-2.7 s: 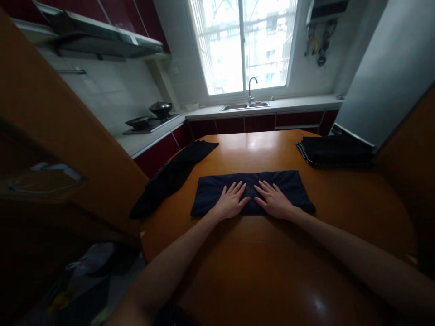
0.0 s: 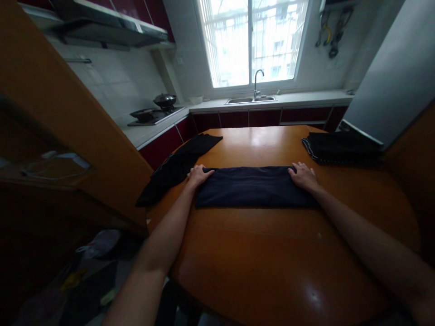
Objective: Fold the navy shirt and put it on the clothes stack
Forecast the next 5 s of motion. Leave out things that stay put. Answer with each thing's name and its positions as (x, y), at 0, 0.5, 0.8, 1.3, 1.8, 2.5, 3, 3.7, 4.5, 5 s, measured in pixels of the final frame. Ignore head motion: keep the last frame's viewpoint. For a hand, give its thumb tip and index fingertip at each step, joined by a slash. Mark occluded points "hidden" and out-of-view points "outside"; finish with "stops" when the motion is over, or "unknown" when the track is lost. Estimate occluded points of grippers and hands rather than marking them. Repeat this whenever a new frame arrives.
navy shirt: (254, 187) (255, 187) (254, 187) (255, 187) (252, 186) (254, 186) (260, 186) (270, 184) (278, 178) (287, 177)
left hand: (213, 171)/(205, 171) (212, 171)/(208, 165) (209, 175)/(204, 171) (211, 180)/(206, 168) (211, 187)/(212, 174) (211, 183)/(212, 173) (217, 178)/(220, 162) (237, 182)/(237, 160) (252, 181)/(252, 165) (265, 193)/(278, 173)

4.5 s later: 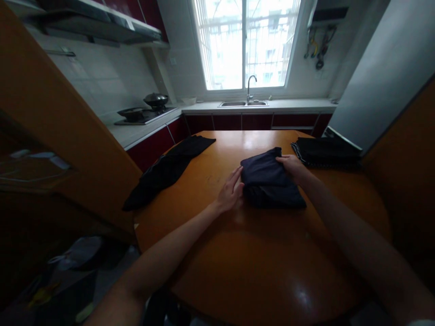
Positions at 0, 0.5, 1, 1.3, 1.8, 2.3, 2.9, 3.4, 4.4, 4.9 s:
left hand: (244, 183)/(245, 168) (257, 195)/(269, 176) (251, 199)/(271, 180) (251, 198)/(268, 189) (248, 197)/(262, 188) (250, 197)/(265, 193) (254, 199)/(263, 198) (259, 198)/(265, 196) (255, 199)/(266, 183) (248, 202)/(260, 189)
right hand: (274, 160)/(272, 160) (289, 165)/(287, 165) (291, 168)/(288, 166) (292, 171)/(288, 170) (287, 174)/(288, 171) (289, 179)/(290, 174) (289, 179)/(290, 172) (290, 171)/(293, 162) unknown

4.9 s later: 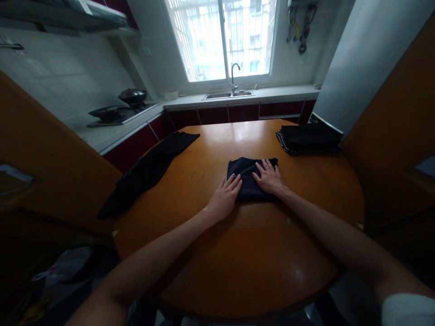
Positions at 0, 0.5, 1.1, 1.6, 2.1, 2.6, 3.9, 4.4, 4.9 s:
left hand: (231, 197)/(243, 183) (251, 175)/(252, 167) (230, 164)/(233, 155) (232, 192)/(243, 185) (234, 200)/(241, 190) (254, 183)/(254, 174) (251, 178)/(248, 168) (227, 165)/(223, 157) (234, 167)/(230, 171)

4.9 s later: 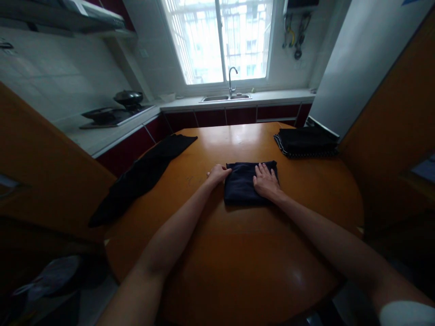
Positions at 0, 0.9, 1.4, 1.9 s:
left hand: (233, 170)/(229, 174) (251, 180)/(246, 170) (250, 178)/(243, 169) (247, 178)/(243, 169)
right hand: (255, 177)/(256, 167) (254, 177)/(256, 167) (275, 161)/(277, 156) (275, 161)/(278, 159)

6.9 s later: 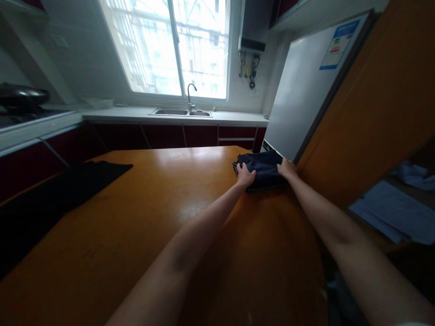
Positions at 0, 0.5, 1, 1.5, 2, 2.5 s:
left hand: (258, 171)/(246, 160) (257, 184)/(262, 175) (256, 178)/(261, 169) (237, 189)/(235, 179) (205, 198)/(207, 192) (208, 200)/(210, 195)
right hand: (277, 163)/(280, 159) (249, 163)/(247, 160) (273, 160)/(275, 156) (254, 163)/(254, 160) (243, 159)/(247, 156) (269, 160)/(274, 156)

